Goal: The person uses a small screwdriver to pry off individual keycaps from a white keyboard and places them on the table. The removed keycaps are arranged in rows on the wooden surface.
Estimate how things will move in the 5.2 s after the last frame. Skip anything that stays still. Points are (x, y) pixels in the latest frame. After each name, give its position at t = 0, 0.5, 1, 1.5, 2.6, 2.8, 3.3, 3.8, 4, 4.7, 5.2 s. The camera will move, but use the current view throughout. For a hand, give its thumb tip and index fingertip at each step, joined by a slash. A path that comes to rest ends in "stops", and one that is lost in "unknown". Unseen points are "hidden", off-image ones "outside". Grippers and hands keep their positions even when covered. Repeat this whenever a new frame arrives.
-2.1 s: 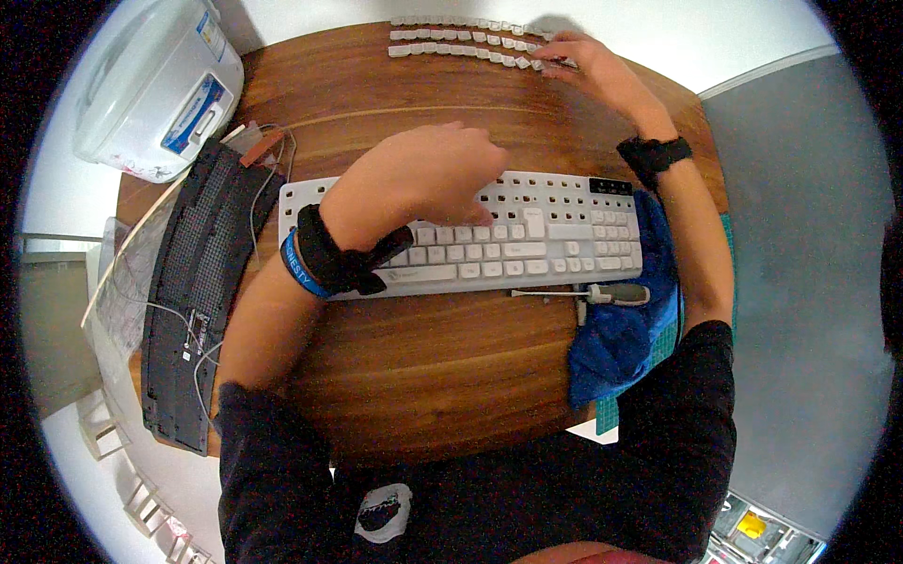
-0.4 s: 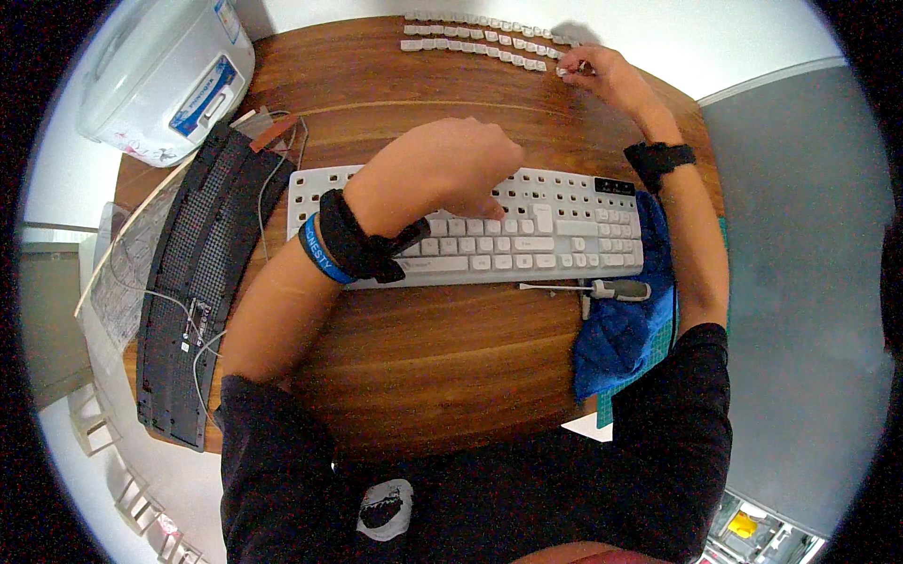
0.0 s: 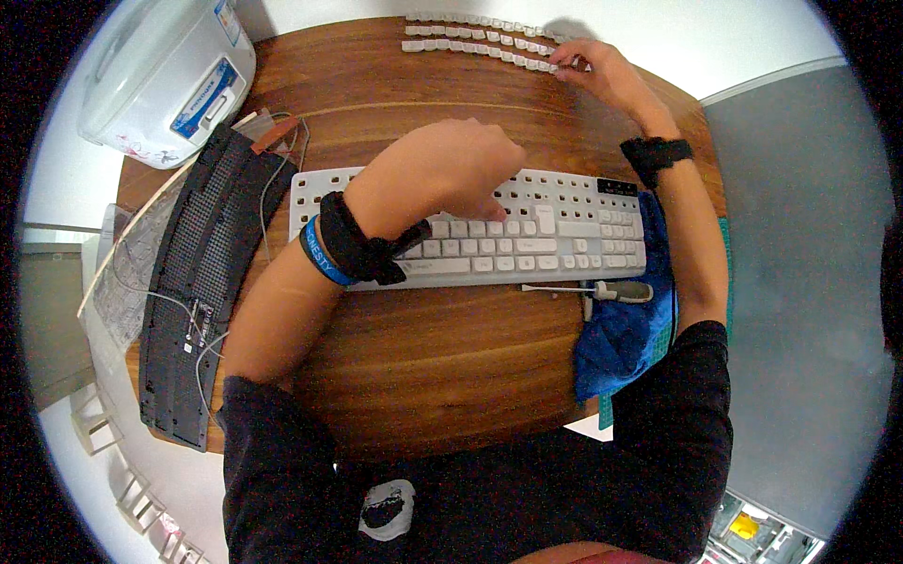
white keycap: hidden (582, 79) (564, 74) stops
left hand: (489, 219)/(497, 169) (494, 209)/(492, 175) (488, 218)/(504, 169) (493, 211)/(494, 173) (493, 209)/(492, 174) (493, 207)/(491, 175) (493, 207)/(494, 174) (490, 215)/(497, 167) (490, 210)/(492, 172) (490, 212)/(505, 165) (561, 241)/(573, 196)
right hand: (562, 72)/(558, 57) (586, 80)/(585, 70) (575, 73)/(571, 62) (597, 87)/(596, 76) (603, 87)/(599, 79) (596, 79)/(590, 73) (605, 82)/(602, 74) (609, 89)/(602, 79) (602, 84)/(595, 73) (629, 230)/(628, 209) (611, 300)/(610, 274)

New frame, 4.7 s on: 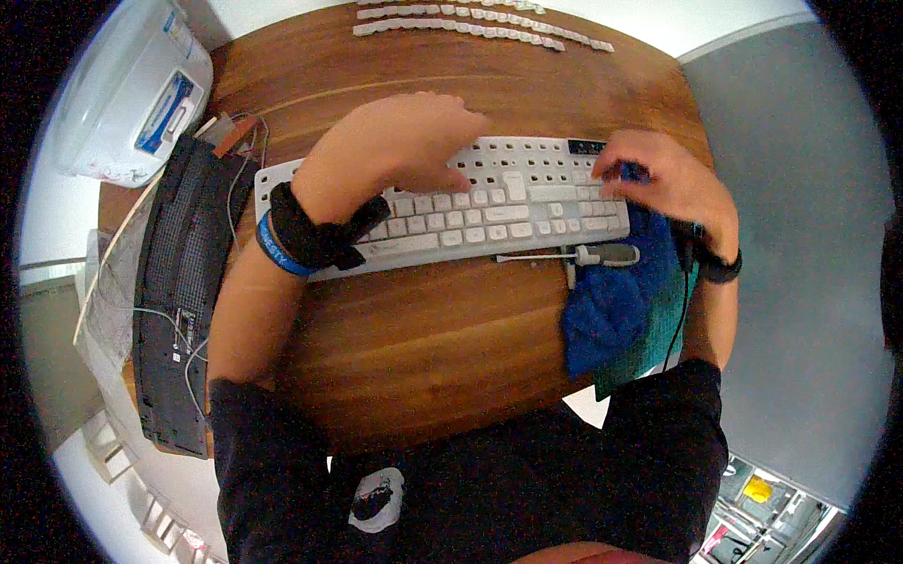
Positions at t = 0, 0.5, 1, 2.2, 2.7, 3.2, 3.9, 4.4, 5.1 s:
small screwdriver with grey and white handle: (578, 255) (573, 255) (673, 194) (649, 168) (649, 168) (634, 158) stops
white keycap: hidden hidden hidden hidden hidden (573, 165) (593, 137) (578, 66) hidden
left hand: (456, 185)/(468, 135) (532, 207)/(541, 159) (564, 205)/(563, 161) (563, 182)/(556, 160) (563, 177)/(566, 160) (576, 176)/(579, 157) (578, 189)/(586, 144) (540, 231)/(558, 191) (530, 224)/(560, 188)
right hand: (605, 189)/(602, 167) (594, 264)/(589, 236) (685, 207)/(684, 183) (660, 175)/(659, 157) (655, 174)/(654, 164) (617, 157)/(618, 138) (601, 143)/(591, 124) (581, 67)/(579, 57) (590, 76)/(584, 61)

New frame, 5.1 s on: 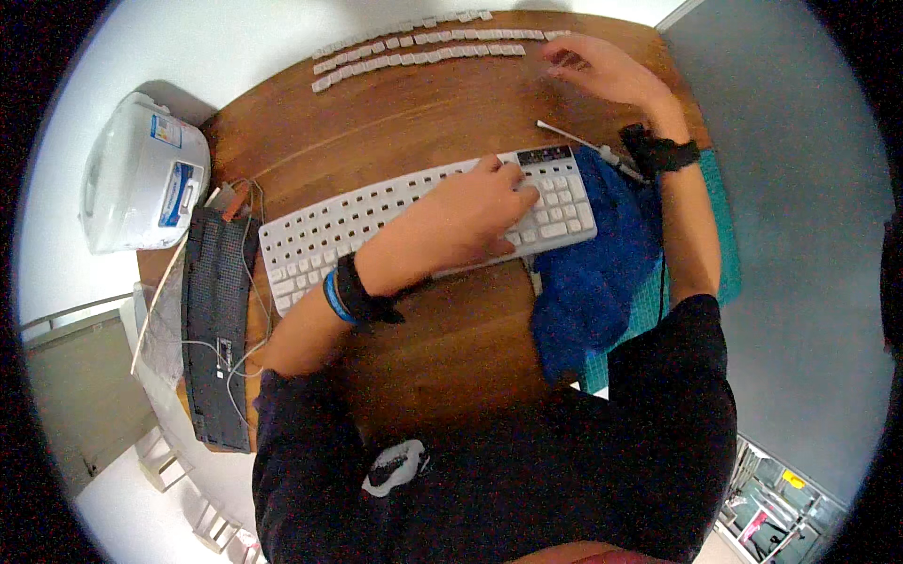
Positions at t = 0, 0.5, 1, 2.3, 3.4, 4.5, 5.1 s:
small screwdriver with grey and white handle: (601, 151) (602, 151) (614, 119) (625, 179) (627, 158) (591, 110) (591, 110)
white keycap: hidden hidden hidden hidden hidden (547, 180) (554, 159)
left hand: (502, 236)/(528, 196) (499, 240)/(532, 186) (510, 238)/(547, 190) (511, 237)/(550, 194) (515, 241)/(553, 193) stops
right hand: (555, 71)/(548, 57) (609, 158)/(604, 136) (631, 122)/(612, 99) (656, 184)/(633, 155) (646, 156)/(633, 137) (557, 185)/(549, 165) (564, 165)/(562, 151)

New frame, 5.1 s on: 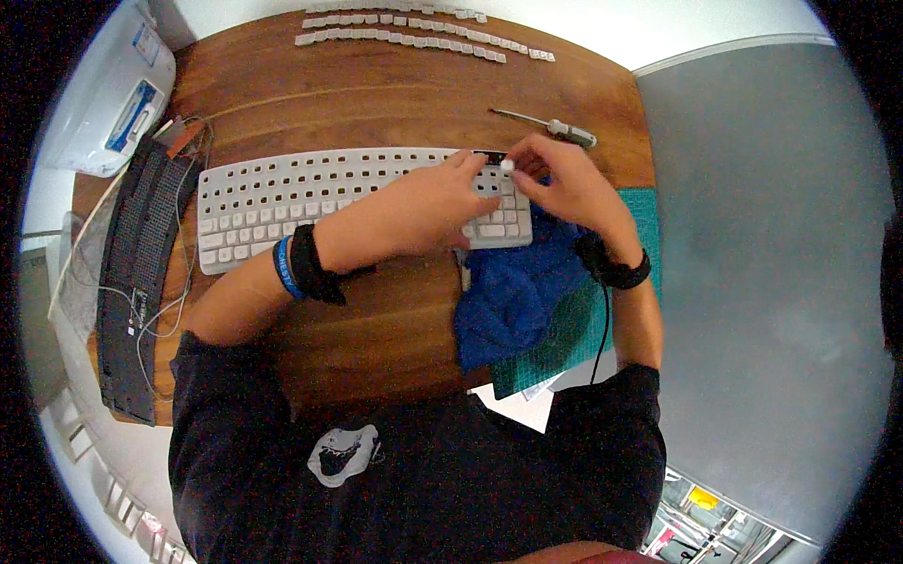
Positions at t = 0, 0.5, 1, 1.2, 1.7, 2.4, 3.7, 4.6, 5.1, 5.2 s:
white keycap: (506, 165) (542, 86) (518, 62) (521, 66) (522, 68) (516, 64) (517, 64) (514, 61) hidden hidden
right hand: (515, 173)/(516, 159) (545, 81)/(547, 72) (523, 66)/(520, 56) (526, 68)/(518, 57) (522, 68)/(530, 61) (517, 65)/(524, 59) (518, 67)/(525, 60) (515, 63)/(524, 59) (533, 75)/(537, 67) (540, 95)/(541, 86)

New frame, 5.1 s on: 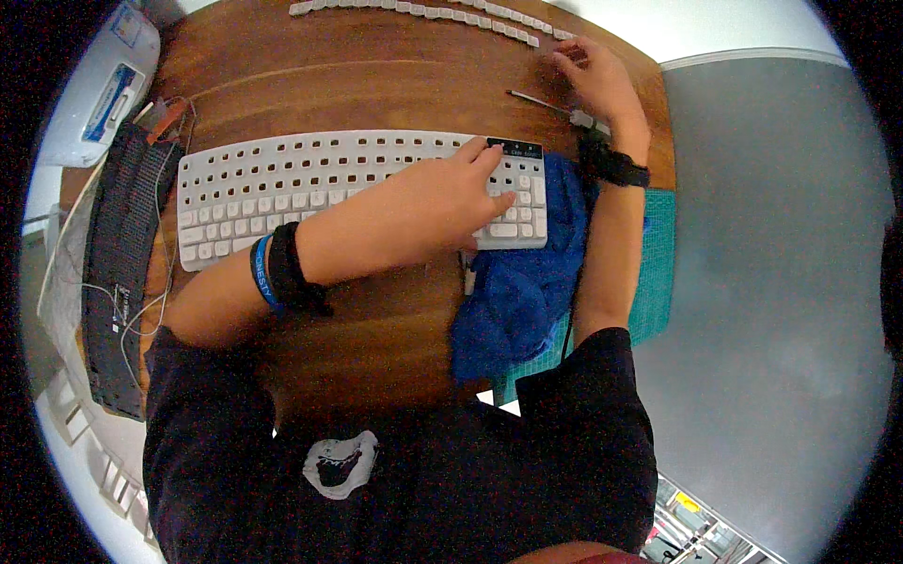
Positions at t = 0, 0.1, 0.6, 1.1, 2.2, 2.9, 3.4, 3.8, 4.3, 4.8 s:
small screwdriver with grey and white handle: (574, 116) (574, 116) (575, 136) (619, 154) (612, 159) (592, 170) (609, 170) (604, 179) (591, 159) (562, 143)
left hand: (463, 237)/(510, 196) (464, 237)/(511, 196) (461, 233)/(512, 192) (482, 226)/(499, 174) (502, 212)/(516, 162) (499, 214)/(515, 161) (506, 214)/(517, 163) (506, 211)/(520, 158) (507, 204)/(515, 167) (501, 199)/(510, 171)
right hand: (553, 58)/(558, 50) (560, 81)/(561, 70) (585, 143)/(580, 122) (636, 160)/(621, 134) (628, 166)/(625, 144) (618, 168)/(604, 147) (627, 180)/(624, 157) (616, 184)/(614, 167) (602, 162)/(597, 148) (566, 151)/(567, 131)

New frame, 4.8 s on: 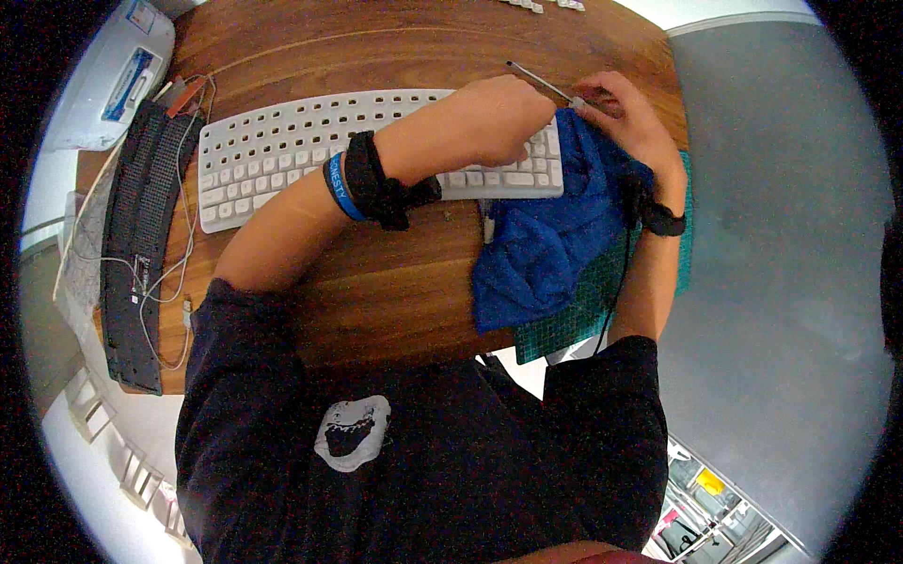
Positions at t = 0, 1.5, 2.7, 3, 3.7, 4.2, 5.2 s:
small screwdriver with grey and white handle: (574, 102) (574, 90) (584, 112) (595, 113) (314, 110) (213, 165) (148, 200)
left hand: (517, 156)/(524, 128) (488, 162)/(506, 144) (458, 182)/(505, 143) (326, 186)/(370, 115) (241, 198)/(241, 152) (224, 187)/(226, 162) (225, 187)/(225, 160)
right hand: (578, 110)/(578, 91) (553, 20)/(560, 15) (581, 119)/(578, 101) (603, 123)/(597, 102) (390, 100)/(367, 81) (311, 133)/(280, 119) (242, 154)/(213, 142)

